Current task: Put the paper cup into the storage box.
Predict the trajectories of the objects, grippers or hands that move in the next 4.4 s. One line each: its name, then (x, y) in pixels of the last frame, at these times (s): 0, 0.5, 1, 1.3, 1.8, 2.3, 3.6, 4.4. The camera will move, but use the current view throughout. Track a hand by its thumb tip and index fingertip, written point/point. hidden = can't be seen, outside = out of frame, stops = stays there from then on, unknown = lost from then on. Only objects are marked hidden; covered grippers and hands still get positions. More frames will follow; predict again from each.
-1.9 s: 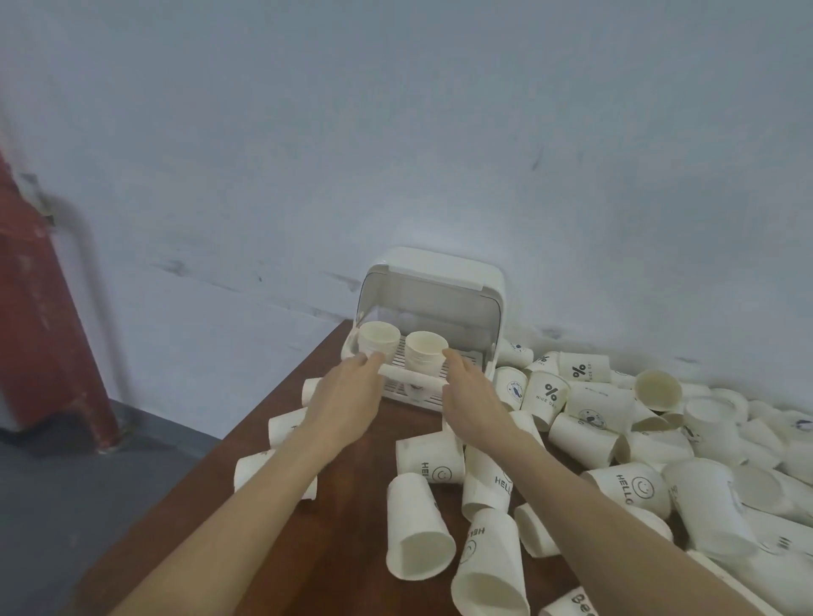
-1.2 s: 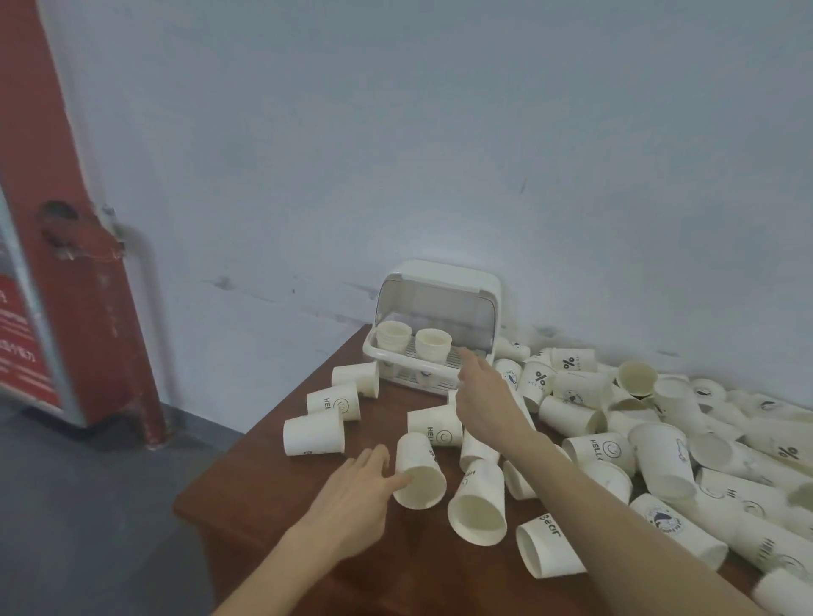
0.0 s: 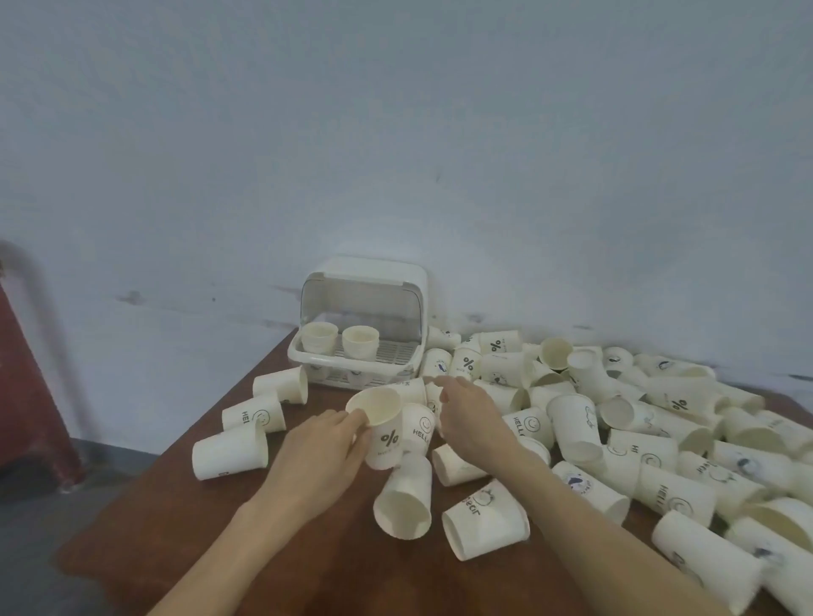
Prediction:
white paper cup with % print: (379, 427) (451, 406) (503, 404) (539, 404) (609, 404) (667, 402) (781, 414) (784, 415)
white paper cup with HELLO smiley: (738, 399) (738, 399) (738, 399) (738, 399) (738, 399) (738, 399) outside outside
left hand: (372, 427)/(364, 431) (447, 394)/(436, 401) (501, 395)/(490, 404) (542, 399)/(530, 406) (616, 399)/(601, 407) (684, 399)/(660, 406) (801, 406)/(787, 413) (809, 408)/(792, 415)
right hand: (452, 404)/(432, 377) (523, 400)/(504, 374) (577, 411)/(557, 383) (609, 401)/(587, 380) (699, 417)/(672, 389) (758, 429)/(731, 403) outside outside

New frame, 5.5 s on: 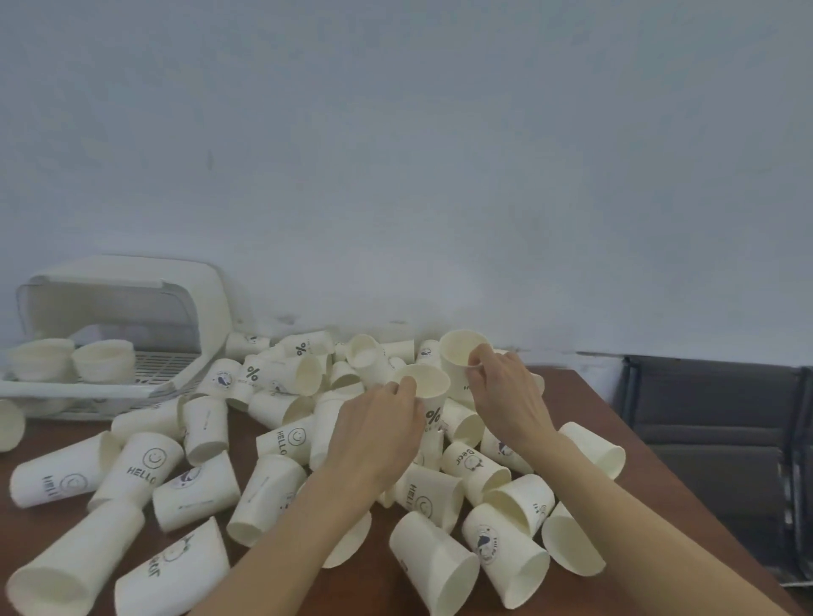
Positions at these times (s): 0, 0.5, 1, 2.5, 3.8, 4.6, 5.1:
white paper cup with % print: (426, 395) (341, 402) (220, 398) outside outside outside (1, 310)
white paper cup with HELLO smiley: (462, 361) (412, 366) (319, 368) (96, 348) (75, 338) (93, 356) (97, 354)
left hand: (420, 389)/(411, 399) (348, 392)/(340, 405) (240, 387)/(235, 399) (1, 366)/outside outside outside (10, 321)/(23, 324)
right hand: (474, 365)/(476, 367) (425, 371)/(428, 372) (334, 370)/(341, 371) (115, 349)/(127, 349) (91, 333)/(102, 336) (103, 357)/(103, 357) (108, 362)/(107, 355)

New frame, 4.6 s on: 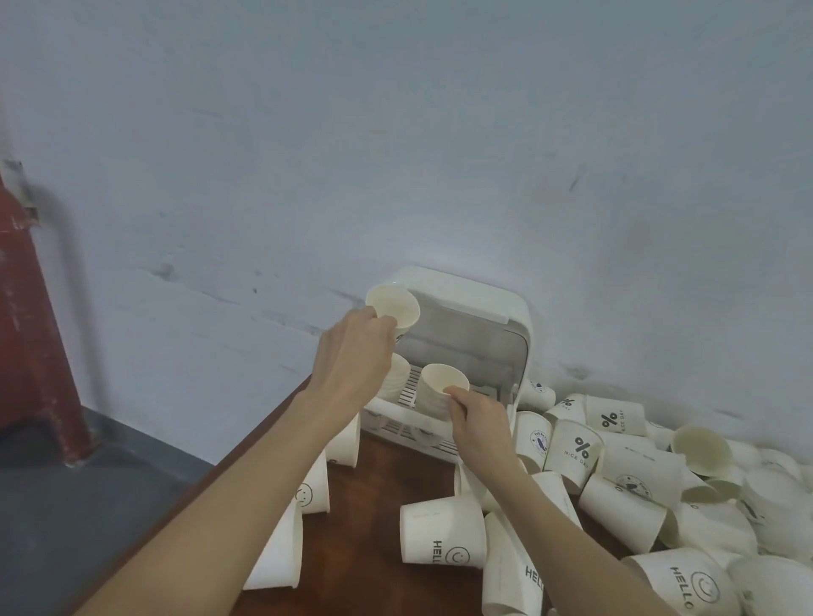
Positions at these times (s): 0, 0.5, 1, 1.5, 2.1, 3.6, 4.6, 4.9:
white paper cup with % print: (393, 318) (399, 332) (389, 363) (388, 367) (386, 368) (379, 368) stops
left hand: (382, 324)/(385, 326) (388, 338)/(390, 340) (374, 350)/(379, 357) (376, 364)/(376, 372) (379, 387)/(390, 368) outside/(590, 598) (670, 603)/(669, 582) (719, 599)/(718, 587)
right hand: (452, 394)/(443, 389) (452, 399)/(444, 388) (452, 398)/(445, 390) (452, 401)/(447, 395) (471, 415)/(459, 379) outside outside outside

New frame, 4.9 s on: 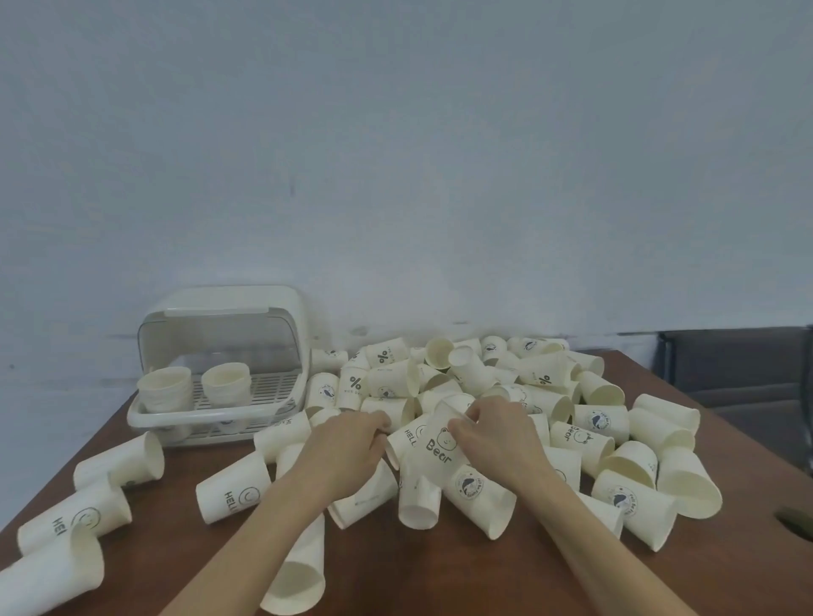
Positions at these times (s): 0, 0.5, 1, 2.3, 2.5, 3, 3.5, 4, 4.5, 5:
white paper cup with Deer print: (438, 445) (475, 408) (516, 389) (615, 392) (607, 389) (588, 381) (516, 383) (436, 385) (347, 392) (268, 387)
white paper cup with % print: (546, 372) (546, 372) (546, 372) (562, 360) (558, 357) (529, 348) (461, 367) (373, 380) (283, 392) (198, 397)
left hand: (383, 427)/(392, 423) (426, 392)/(433, 386) (470, 364)/(476, 357) (540, 359)/(551, 359) (540, 352)/(549, 351) (528, 341)/(521, 349) (458, 345)/(446, 363) (367, 361)/(357, 379) (273, 375)/(265, 396) (186, 383)/(179, 402)
right hand: (460, 425)/(474, 441) (494, 387)/(501, 401) (532, 372)/(541, 386) (624, 377)/(640, 389) (616, 374)/(627, 385) (597, 362)/(604, 376) (527, 363)/(535, 375) (448, 360)/(453, 370) (358, 363)/(364, 373) (282, 364)/(286, 373)

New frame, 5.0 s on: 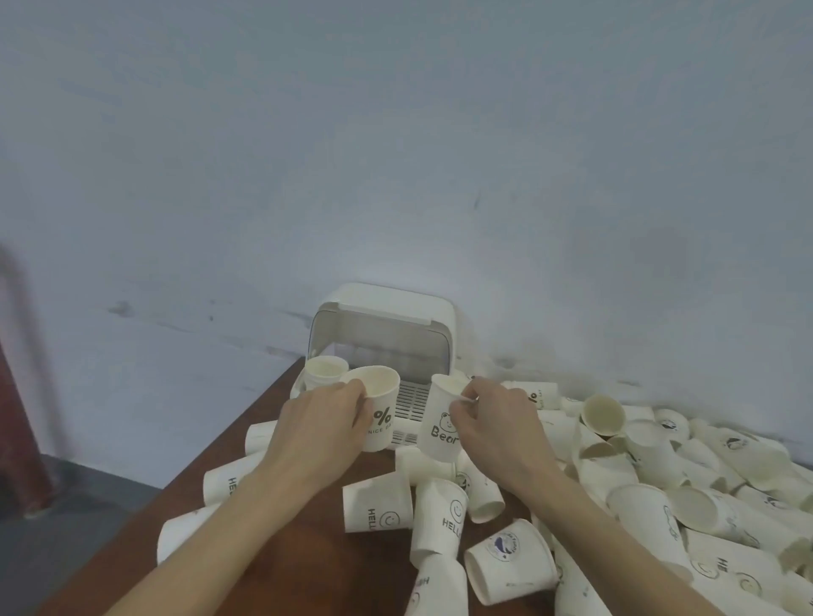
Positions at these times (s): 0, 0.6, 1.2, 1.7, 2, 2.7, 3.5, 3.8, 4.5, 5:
white paper cup with Deer print: (443, 418) (389, 353) (381, 365) (374, 382) stops
white paper cup with % print: (373, 406) (317, 381) (308, 366) (307, 360) (314, 332) (333, 365) (328, 372) stops
left hand: (369, 391)/(358, 408) (312, 366)/(302, 382) (302, 352)/(294, 366) (297, 345)/(287, 361) (306, 325)/(301, 338) (311, 373)/(317, 362) (315, 382)/(321, 362) (301, 387)/(312, 375) (358, 465)/(372, 443) (400, 503)/(413, 475)
right hand: (462, 396)/(461, 406) (399, 341)/(401, 349) (385, 360)/(389, 367) (375, 376)/(379, 381) (372, 383)/(376, 391) (378, 408)/(373, 387) (376, 410)/(372, 380) (377, 412)/(378, 366) (457, 450)/(448, 409) (550, 507)/(535, 485)

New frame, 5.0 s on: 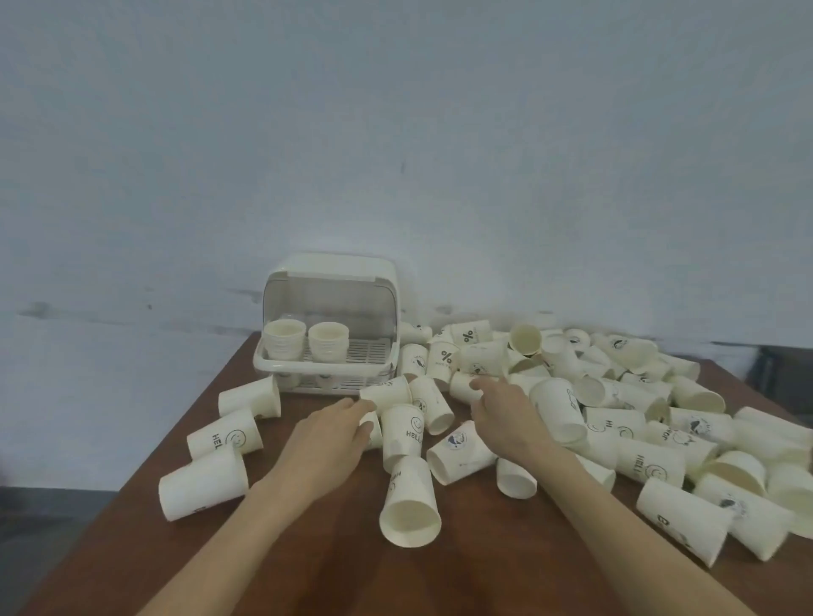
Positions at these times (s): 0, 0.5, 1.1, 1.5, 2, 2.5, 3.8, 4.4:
white paper cup with blue round logo: (461, 452) (452, 455) (468, 426) (484, 406) (523, 395) (582, 374) (721, 393) (719, 378)
left hand: (370, 417)/(378, 397) (365, 421)/(373, 404) (386, 415)/(388, 410) (418, 399)/(420, 394) (473, 378)/(472, 376) (527, 371)/(525, 370) (645, 368)/(639, 370) (639, 367)/(636, 359)
right hand: (484, 399)/(474, 388) (456, 427)/(474, 429) (482, 409)/(484, 414) (499, 393)/(493, 394) (539, 382)/(539, 386) (594, 357)/(596, 361) (726, 386)/(729, 391) (719, 373)/(728, 378)

